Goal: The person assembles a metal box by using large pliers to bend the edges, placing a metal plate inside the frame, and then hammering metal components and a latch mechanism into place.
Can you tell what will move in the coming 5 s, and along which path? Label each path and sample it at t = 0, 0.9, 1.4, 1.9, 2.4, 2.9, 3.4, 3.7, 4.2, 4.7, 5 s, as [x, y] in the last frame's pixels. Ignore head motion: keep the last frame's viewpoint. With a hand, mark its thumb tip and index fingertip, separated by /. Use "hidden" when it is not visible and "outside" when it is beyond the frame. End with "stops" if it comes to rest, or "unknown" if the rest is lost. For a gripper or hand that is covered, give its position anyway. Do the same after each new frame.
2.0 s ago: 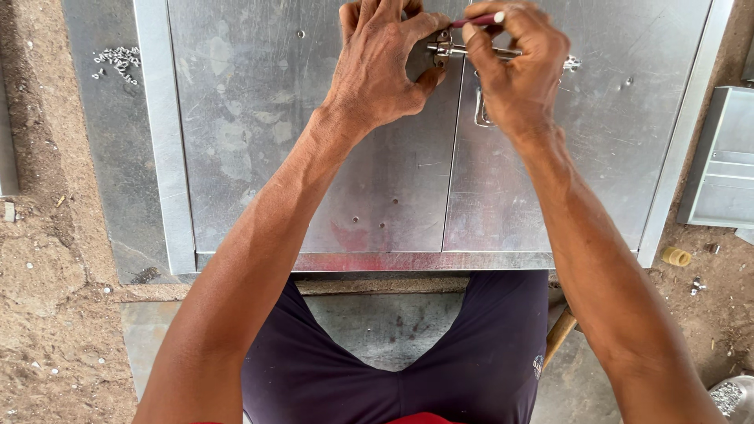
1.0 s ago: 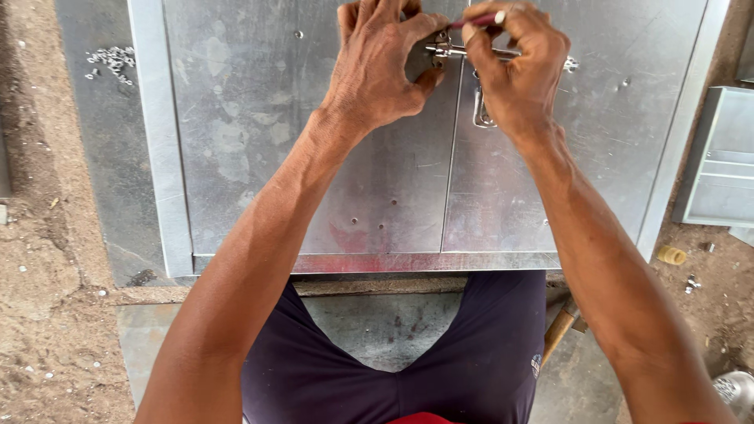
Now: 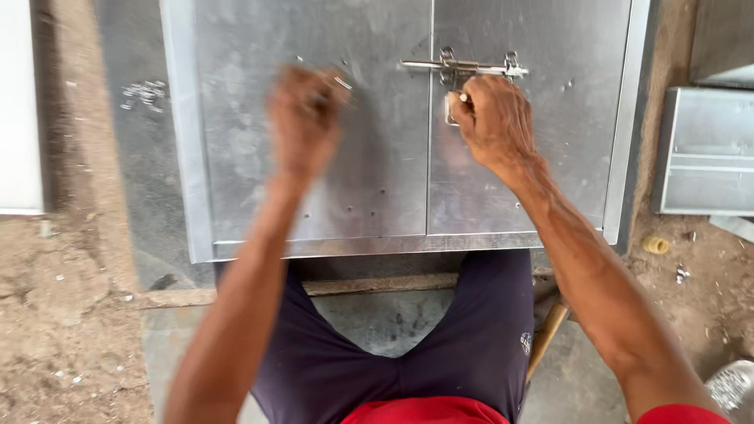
maroon marking pen: [463, 98] hidden hidden hidden [239, 370] [596, 329] hidden hidden hidden hidden hidden
sheet metal door with bolt latch: [524, 112] [324, 91] [346, 82] [357, 90] outside [123, 267] stops
plain sheet metal door: [316, 118] [316, 118] [458, 76] [255, 183] outside [66, 319] stops
long iron pliers: hidden hidden hidden hidden hidden [503, 416] [503, 416] [503, 416] outside outside [611, 112]
left hand: [348, 84]/[348, 72] [227, 157]/[193, 106] [275, 133]/[238, 127] [236, 190]/[209, 143] outside [278, 325]/[269, 312] [440, 288]/[451, 236] [420, 256]/[413, 231] [419, 244]/[431, 212] unknown
right hand: [453, 97]/[474, 107] [431, 145]/[420, 149] [449, 141]/[454, 169] [465, 153]/[455, 153] [236, 375]/[238, 383] [608, 323]/[600, 318] [539, 412]/[572, 404] [486, 423]/[515, 413] outside unknown

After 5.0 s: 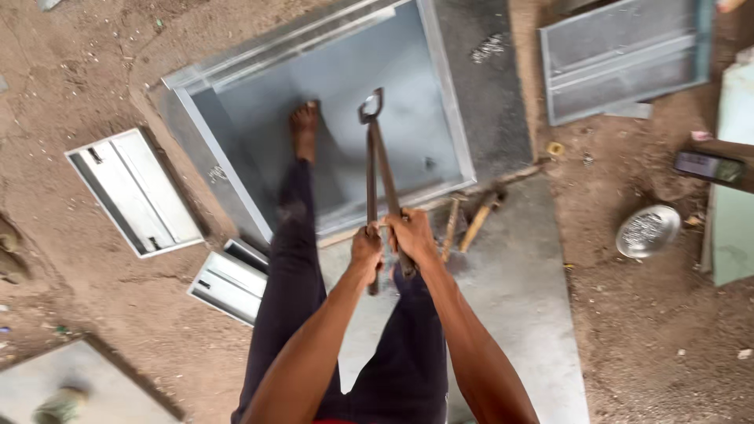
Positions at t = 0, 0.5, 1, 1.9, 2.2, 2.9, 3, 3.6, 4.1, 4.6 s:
long iron pliers: [381, 183] [348, 128] [379, 89] [382, 97] [384, 95] [383, 97] [384, 97] [384, 95] [381, 102] [381, 95]
left hand: [379, 227]/[386, 236] [327, 149]/[326, 159] [363, 87]/[365, 107] [367, 79]/[374, 101] [367, 75]/[376, 99] [367, 77]/[373, 101] [369, 76]/[373, 100] [370, 86]/[370, 100] [366, 111]/[367, 99] [361, 109]/[363, 101]
right hand: [391, 223]/[392, 236] [330, 122]/[332, 138] [352, 118]/[352, 128] [344, 145]/[346, 152] [345, 142]/[347, 149] [344, 146]/[345, 154] [344, 147]/[345, 154] [344, 144]/[347, 150] [332, 145]/[335, 152] [347, 131]/[352, 140]

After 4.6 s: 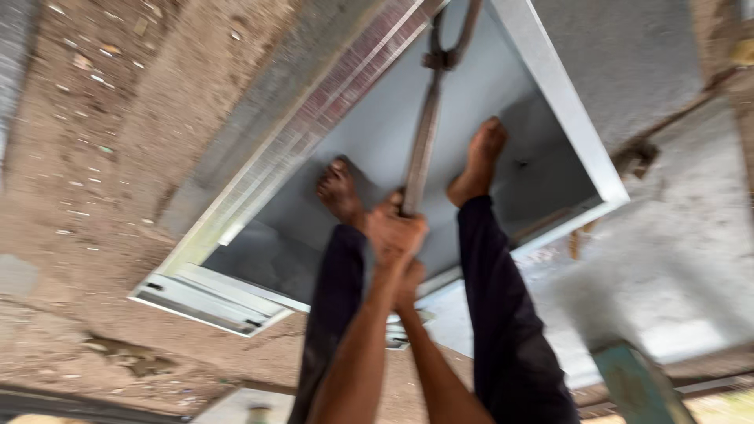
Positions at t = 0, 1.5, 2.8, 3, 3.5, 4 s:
long iron pliers: [422, 147] [357, 280] [357, 257] [359, 253] [354, 275] [412, 307]
left hand: [411, 216]/[407, 191] [371, 296]/[382, 257] [382, 289]/[371, 274] [388, 293]/[376, 278] [378, 266]/[382, 245] [412, 282]/[417, 268]
right hand: [405, 255]/[414, 255] [428, 327]/[438, 334] [417, 263]/[392, 251] [385, 230]/[353, 230] [422, 344]/[431, 344] [428, 376]/[425, 385]

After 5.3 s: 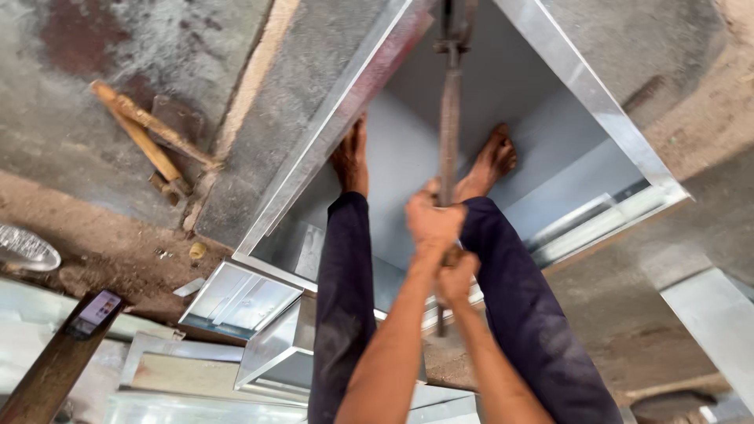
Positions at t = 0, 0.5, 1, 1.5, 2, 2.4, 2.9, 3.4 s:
long iron pliers: [449, 139] [455, 133] [464, 144] [461, 146] [459, 145] [443, 144] [439, 140] [472, 196]
left hand: [455, 201]/[447, 175] [464, 183]/[451, 164] [439, 181]/[464, 172] [469, 197]/[459, 169] [479, 205]/[455, 179] [447, 205]/[434, 186] [437, 204]/[428, 182] [441, 203]/[441, 192]
right hand: [426, 249]/[432, 254] [431, 239]/[449, 240] [453, 264]/[453, 268] [447, 262]/[449, 264] [432, 259]/[451, 247] [413, 253]/[416, 255] [401, 246]/[410, 255] [468, 328]/[469, 344]

